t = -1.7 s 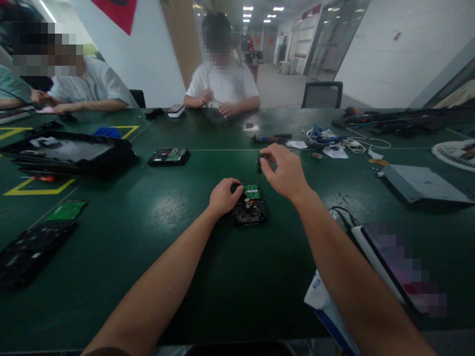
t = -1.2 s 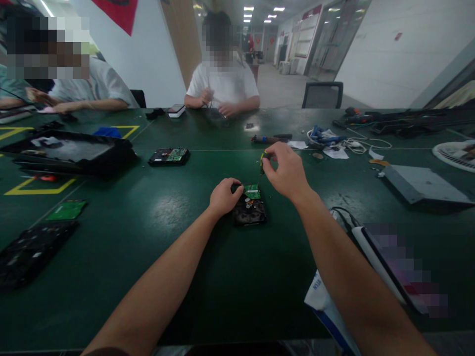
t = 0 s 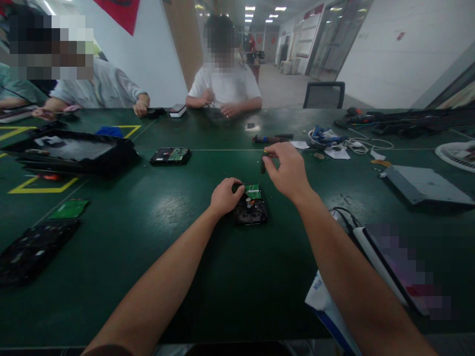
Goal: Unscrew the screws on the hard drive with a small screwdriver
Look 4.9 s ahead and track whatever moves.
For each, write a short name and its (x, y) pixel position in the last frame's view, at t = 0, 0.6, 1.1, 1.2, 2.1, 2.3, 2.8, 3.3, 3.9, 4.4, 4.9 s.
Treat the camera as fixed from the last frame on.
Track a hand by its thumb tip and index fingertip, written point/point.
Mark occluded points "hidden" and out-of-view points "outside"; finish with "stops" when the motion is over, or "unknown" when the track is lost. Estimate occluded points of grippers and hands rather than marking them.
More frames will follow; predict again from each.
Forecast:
small yellow and black screwdriver: (263, 166) (265, 167) (266, 166) (265, 166) (264, 166) (262, 166) (262, 166) (263, 166) (264, 167) (286, 161) (273, 188)
right hand: (267, 158)/(266, 154) (267, 158)/(269, 154) (265, 161)/(270, 153) (265, 160)/(269, 153) (267, 160)/(267, 153) (267, 159)/(266, 154) (267, 157)/(265, 153) (267, 157)/(265, 154) (259, 165)/(260, 158) (283, 164)/(279, 160) (271, 195)/(273, 194)

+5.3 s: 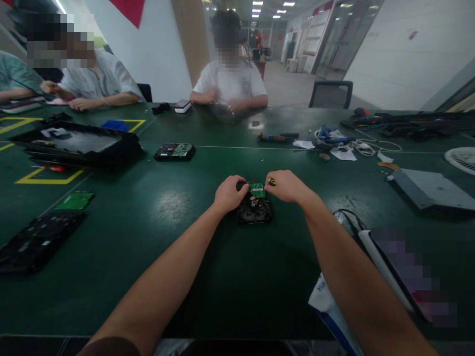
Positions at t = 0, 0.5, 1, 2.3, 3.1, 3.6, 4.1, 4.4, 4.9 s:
small yellow and black screwdriver: (272, 182) (264, 188) (265, 188) (272, 191) (273, 195) (273, 205) (288, 180) (291, 159) (285, 165)
left hand: (247, 185)/(246, 183) (247, 184)/(246, 182) (246, 184)/(246, 182) (247, 184)/(245, 182) (247, 184)/(245, 182) (247, 184)/(245, 182) (244, 179)/(242, 183) (243, 181)/(240, 186) (253, 192)/(243, 191)
right hand: (267, 185)/(267, 186) (260, 194)/(261, 194) (261, 191)/(263, 193) (270, 198)/(272, 200) (269, 204)/(275, 208) (271, 223)/(276, 212) (286, 186)/(284, 185) (286, 160)/(285, 158) (279, 159)/(280, 161)

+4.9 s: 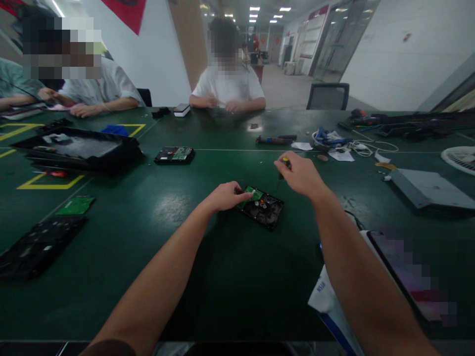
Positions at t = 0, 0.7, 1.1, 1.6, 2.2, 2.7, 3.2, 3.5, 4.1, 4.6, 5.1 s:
small yellow and black screwdriver: (284, 167) (275, 169) (274, 169) (273, 170) (273, 173) (271, 176) stops
left hand: (253, 194)/(242, 194) (256, 194)/(245, 191) (256, 195)/(246, 188) (257, 195)/(248, 187) (257, 195)/(247, 186) (255, 195)/(248, 187) (255, 195)/(249, 188) (255, 194)/(248, 188) (255, 195)/(249, 191) (245, 186)/(244, 191) (245, 188)/(244, 192)
right hand: (277, 161)/(278, 163) (268, 162)/(271, 162) (267, 164)/(269, 164) (266, 166)/(267, 164) (270, 169)/(265, 167) (270, 161)/(274, 170) (268, 156)/(259, 162) (267, 161)/(272, 167) (268, 159)/(261, 166) stops

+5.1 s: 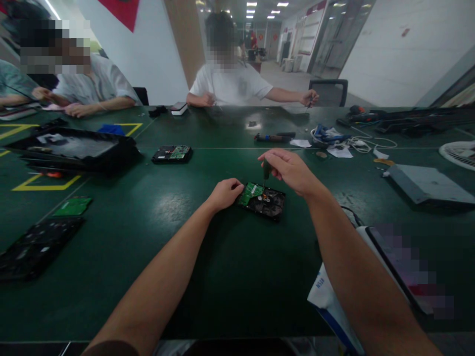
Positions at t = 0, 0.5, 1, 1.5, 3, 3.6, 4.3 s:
right hand: (265, 155)/(259, 161) (267, 153)/(260, 163) (264, 156)/(266, 163) (267, 151)/(257, 158) (267, 150)/(258, 156) (265, 155)/(266, 161) (265, 155)/(271, 161)

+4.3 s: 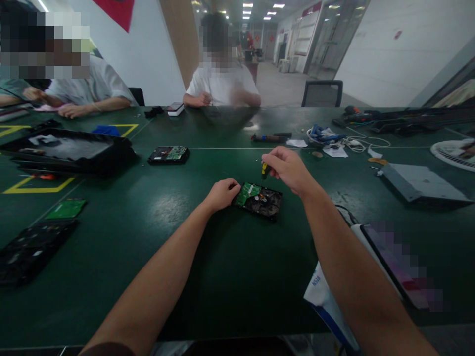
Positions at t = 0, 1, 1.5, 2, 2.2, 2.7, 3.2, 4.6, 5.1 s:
right hand: (261, 155)/(267, 161) (264, 150)/(260, 161) (257, 159)/(259, 167) (257, 159)/(260, 164) (257, 158)/(260, 164) (257, 159)/(260, 165) (260, 161)/(262, 174) (268, 152)/(264, 161) (264, 150)/(258, 153)

